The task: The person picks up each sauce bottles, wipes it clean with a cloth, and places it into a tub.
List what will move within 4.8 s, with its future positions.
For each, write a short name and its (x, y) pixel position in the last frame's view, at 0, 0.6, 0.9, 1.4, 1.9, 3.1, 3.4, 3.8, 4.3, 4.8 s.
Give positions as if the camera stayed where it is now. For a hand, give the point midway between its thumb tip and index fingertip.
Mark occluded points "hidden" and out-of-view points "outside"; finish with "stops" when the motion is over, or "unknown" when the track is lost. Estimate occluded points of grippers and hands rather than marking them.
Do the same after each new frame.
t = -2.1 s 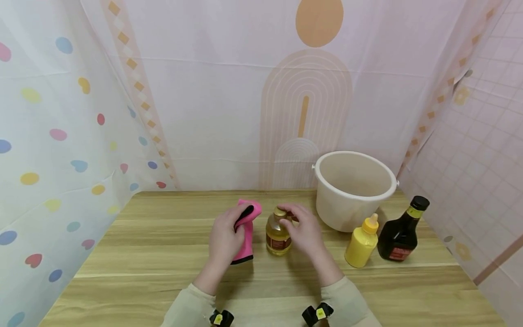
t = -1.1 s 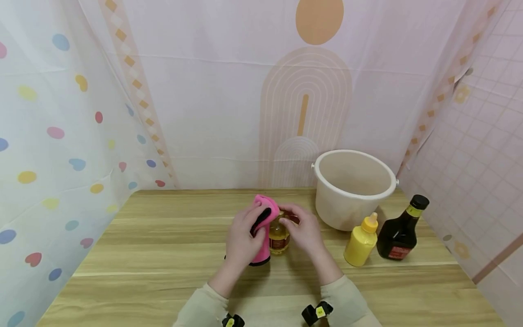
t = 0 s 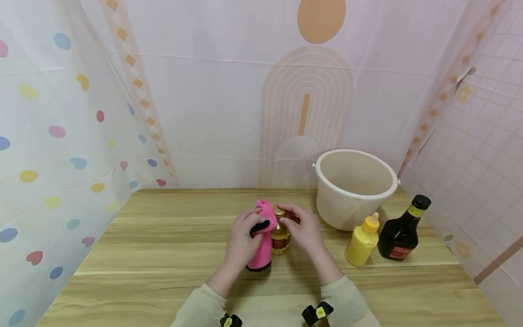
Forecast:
pink cloth with black trim: (264, 236) (264, 238) (264, 238) (263, 240) (260, 245) (255, 259) (253, 260) (248, 260) (248, 238) (262, 232)
left hand: (253, 226) (250, 229) (248, 231) (246, 232) (245, 236) (243, 246) (243, 244) (244, 242) (241, 217) (247, 213)

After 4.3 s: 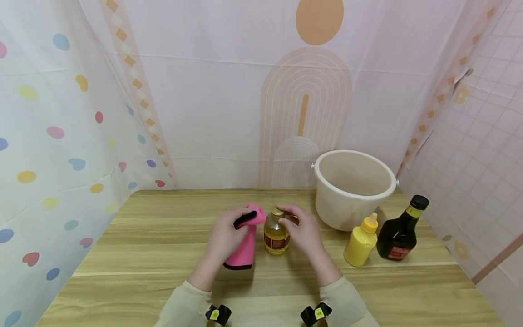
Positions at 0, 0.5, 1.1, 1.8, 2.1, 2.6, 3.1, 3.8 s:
pink cloth with black trim: (247, 239) (261, 232) (265, 234) (264, 242) (264, 244) (263, 250) (261, 254) (253, 243)
left hand: (240, 218) (246, 213) (258, 223) (254, 229) (252, 229) (251, 230) (249, 234) (242, 224)

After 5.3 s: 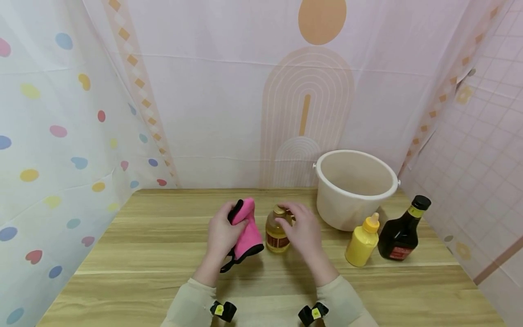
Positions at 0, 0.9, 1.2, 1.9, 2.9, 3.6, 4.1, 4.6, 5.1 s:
pink cloth with black trim: (248, 233) (259, 227) (266, 231) (267, 232) (265, 240) (262, 244) (260, 251) (258, 250) (247, 233)
left hand: (233, 213) (245, 207) (252, 209) (260, 218) (252, 222) (250, 227) (250, 232) (248, 233) (234, 216)

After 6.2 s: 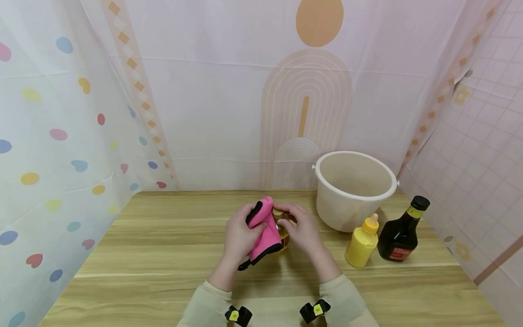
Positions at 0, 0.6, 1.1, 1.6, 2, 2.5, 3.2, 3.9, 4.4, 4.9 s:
pink cloth with black trim: (266, 232) (265, 235) (263, 240) (261, 242) (260, 244) (258, 251) (257, 251) (244, 244) (237, 236) (239, 235)
left hand: (253, 215) (252, 218) (249, 222) (247, 226) (246, 228) (248, 232) (247, 235) (231, 229) (223, 219) (224, 219)

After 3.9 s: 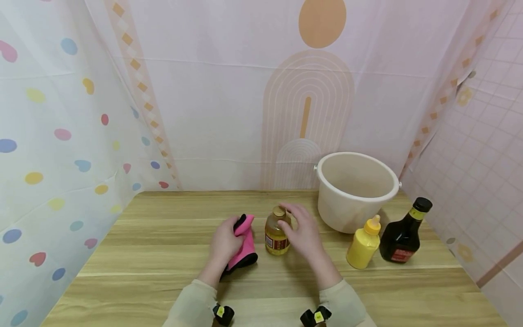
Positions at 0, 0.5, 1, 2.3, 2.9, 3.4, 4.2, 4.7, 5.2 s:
pink cloth with black trim: (245, 244) (238, 236) (241, 235) (265, 229) (266, 232) (264, 235) (261, 242) (259, 248) (259, 250)
left hand: (232, 229) (224, 219) (226, 219) (253, 211) (254, 216) (251, 218) (248, 224) (249, 230) (247, 234)

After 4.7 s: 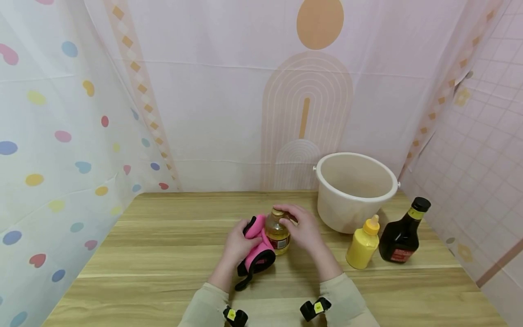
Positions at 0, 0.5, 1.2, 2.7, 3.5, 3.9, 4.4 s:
pink cloth with black trim: (259, 249) (259, 251) (248, 226) (264, 234) (260, 242) (259, 249) (259, 250)
left hand: (249, 231) (247, 234) (235, 210) (250, 218) (247, 226) (248, 233) (247, 234)

